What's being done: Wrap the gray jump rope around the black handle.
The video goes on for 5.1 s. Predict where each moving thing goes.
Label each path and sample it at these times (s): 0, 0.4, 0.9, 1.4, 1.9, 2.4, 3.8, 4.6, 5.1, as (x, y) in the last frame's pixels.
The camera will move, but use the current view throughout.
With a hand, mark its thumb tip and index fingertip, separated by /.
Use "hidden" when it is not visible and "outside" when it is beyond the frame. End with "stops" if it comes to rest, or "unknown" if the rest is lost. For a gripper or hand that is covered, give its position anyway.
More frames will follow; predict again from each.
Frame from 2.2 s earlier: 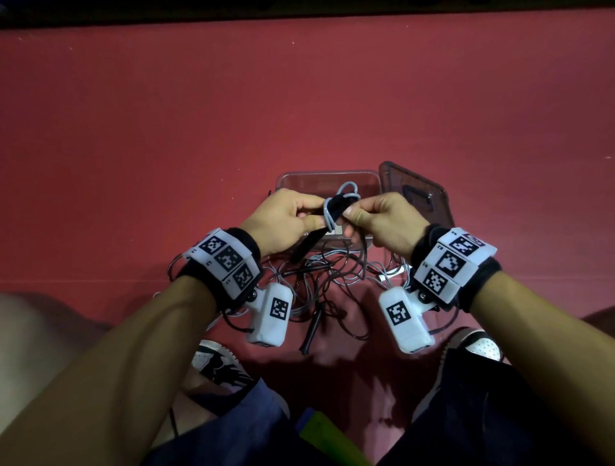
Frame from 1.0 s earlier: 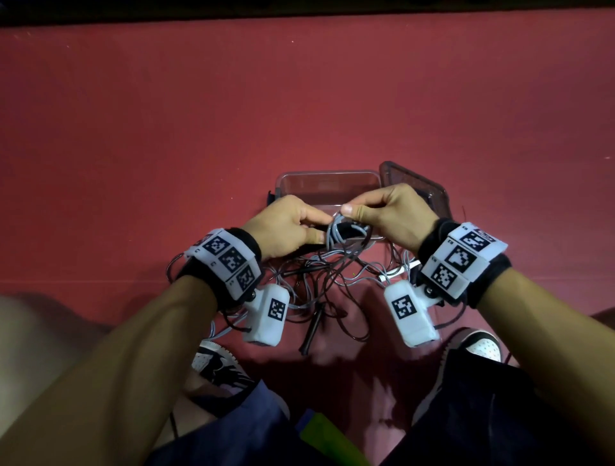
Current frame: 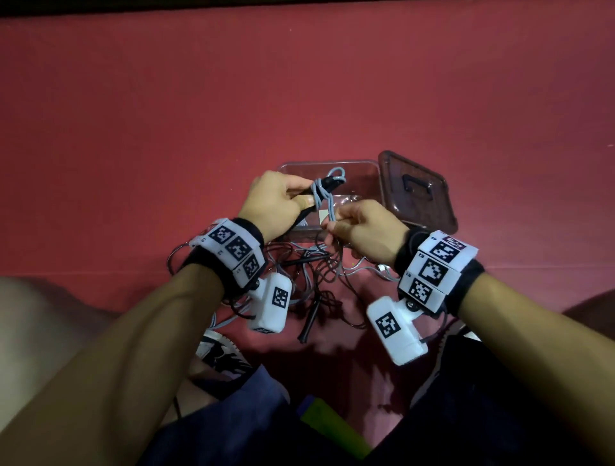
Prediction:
gray jump rope with black handles: (320, 191) (320, 239) (328, 243) (333, 203) (323, 197) (322, 219) (330, 193) (335, 193) (327, 187)
left hand: (312, 198)/(322, 187) (310, 237)/(319, 243) (320, 244)/(336, 234) (322, 217)/(338, 200) (316, 205)/(313, 193) (323, 226)/(319, 219) (319, 202)/(321, 188) (333, 216)/(336, 207) (320, 206)/(321, 203)
right hand: (329, 223)/(333, 238) (328, 244)/(328, 253) (322, 229)/(343, 228) (349, 208)/(351, 223) (327, 232)/(340, 248) (329, 233)/(334, 236) (341, 209)/(339, 225) (333, 201)/(346, 224) (337, 234)/(339, 242)

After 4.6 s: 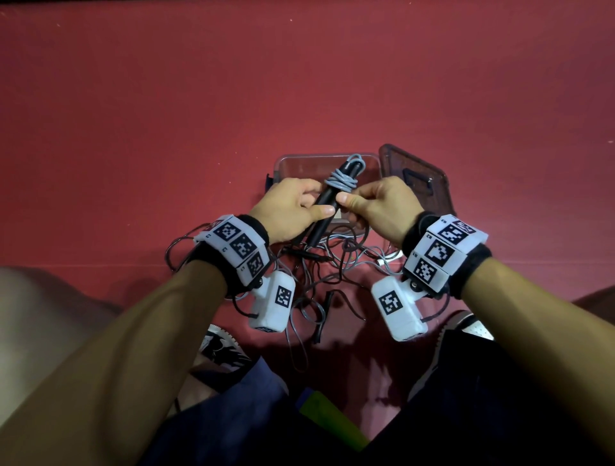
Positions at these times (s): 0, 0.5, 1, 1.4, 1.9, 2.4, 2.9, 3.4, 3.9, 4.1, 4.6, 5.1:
gray jump rope with black handles: (336, 185) (328, 180) (329, 220) (331, 238) (332, 236) (330, 231) (339, 217) (345, 176) (334, 201) (325, 225) (333, 245) (337, 246)
left hand: (334, 209)/(336, 200) (320, 199)/(322, 196) (324, 226)/(330, 215) (320, 238)/(332, 228) (317, 231)/(334, 220) (312, 225)/(332, 215) (325, 227)/(340, 205) (325, 197)/(332, 188) (323, 203)/(322, 196) (324, 225)/(321, 222) (323, 236)/(334, 221) (321, 238)/(334, 226)
right hand: (334, 194)/(347, 217) (338, 227)/(340, 235) (338, 229)/(339, 237) (333, 225)/(335, 224) (334, 223)/(337, 222) (338, 219)/(349, 221) (339, 195)/(350, 211) (344, 208)/(344, 225) (337, 228)/(341, 238) (339, 237)/(335, 237) (330, 226)/(339, 231) (330, 222)/(346, 230)

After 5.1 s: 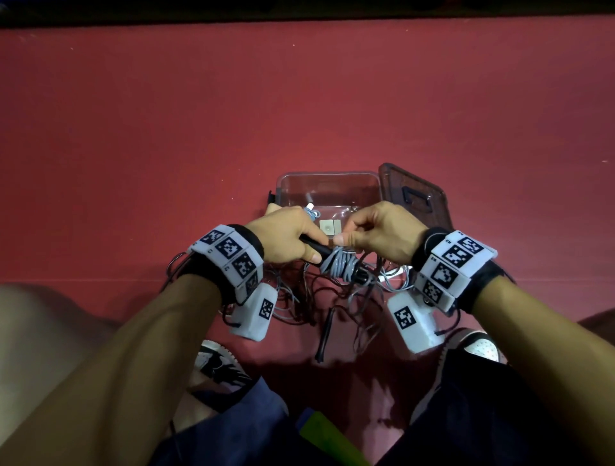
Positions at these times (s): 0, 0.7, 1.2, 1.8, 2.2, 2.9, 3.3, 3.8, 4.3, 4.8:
gray jump rope with black handles: (338, 263) (333, 265) (333, 263) (329, 250) (342, 243) (343, 202) (340, 200) (335, 218) (331, 258) (328, 261)
left hand: (322, 256)/(335, 244) (316, 257)/(329, 247) (310, 259)/(326, 250) (305, 248)/(319, 240) (318, 249)/(329, 233) (324, 209)/(326, 204) (322, 204)/(325, 204) (324, 219)/(324, 214) (325, 253)/(334, 247) (318, 251)/(337, 242)
right hand: (331, 241)/(347, 248) (337, 251)/(359, 252) (346, 249)/(341, 247) (362, 259)/(357, 249) (353, 240)/(345, 240) (339, 242)/(345, 251) (334, 255)/(341, 258) (336, 242)/(343, 250) (330, 246)/(352, 254) (331, 253)/(330, 251)

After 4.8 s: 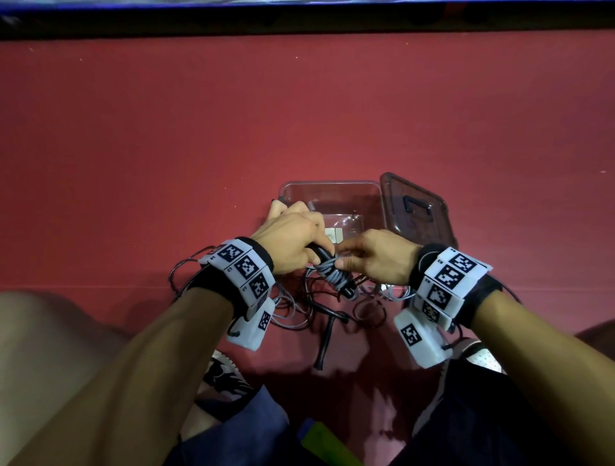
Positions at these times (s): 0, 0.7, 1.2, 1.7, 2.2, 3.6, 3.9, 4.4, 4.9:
gray jump rope with black handles: (331, 270) (332, 267) (329, 263) (332, 258) (336, 229) (332, 216) (329, 219) stops
left hand: (320, 260)/(339, 251) (328, 253)/(337, 237) (320, 246)/(334, 234) (321, 236)/(346, 218) (325, 236)/(335, 234) (332, 232)/(333, 218) (352, 245)/(344, 218) (337, 232)/(336, 219) (336, 242)/(334, 226)
right hand: (333, 262)/(332, 260) (331, 257)/(350, 267) (337, 250)/(337, 262) (336, 249)/(343, 267) (348, 220)/(337, 226) (349, 217)/(340, 219) (345, 219)/(351, 230) (350, 217)/(345, 215) (347, 225)/(347, 222)

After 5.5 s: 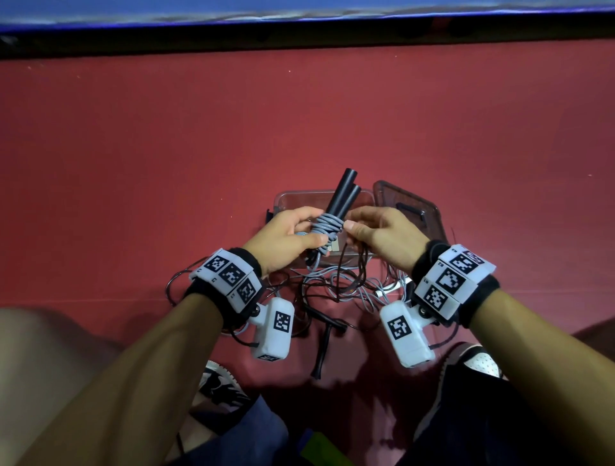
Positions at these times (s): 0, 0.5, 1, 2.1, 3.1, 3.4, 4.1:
left hand: (322, 242)/(329, 222) (336, 240)/(326, 226) (320, 232)/(328, 220) (341, 253)/(326, 224) (314, 234)/(323, 215) (336, 234)/(330, 217) (325, 226)/(325, 217)
right hand: (344, 223)/(341, 227) (340, 223)/(336, 226) (351, 224)/(344, 231) (344, 231)/(344, 238) stops

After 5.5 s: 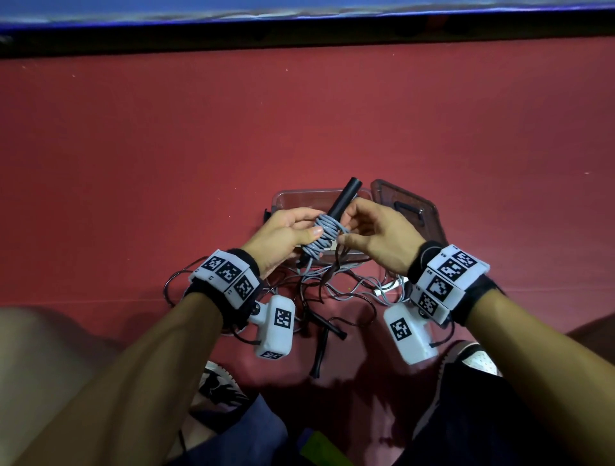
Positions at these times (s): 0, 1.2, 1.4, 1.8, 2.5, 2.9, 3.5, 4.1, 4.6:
gray jump rope with black handles: (325, 233) (306, 228) (307, 232) (310, 229) (314, 221) (303, 219) stops
black jump rope: (325, 318) (320, 316) (322, 311) (316, 301) stops
left hand: (318, 235)/(329, 221) (315, 220)/(310, 219) (321, 232)/(313, 227) (320, 216)/(316, 218) (322, 203)/(321, 207) (304, 197)/(306, 200) (300, 198)/(301, 203) (304, 203)/(304, 207) (304, 204)/(306, 206)
right hand: (336, 242)/(344, 229) (341, 225)/(349, 233) (343, 209)/(349, 218) (354, 198)/(358, 211) (337, 251)/(333, 243) (340, 222)/(349, 239) (346, 238)/(349, 223) (354, 220)/(357, 204) (366, 192)/(359, 192)

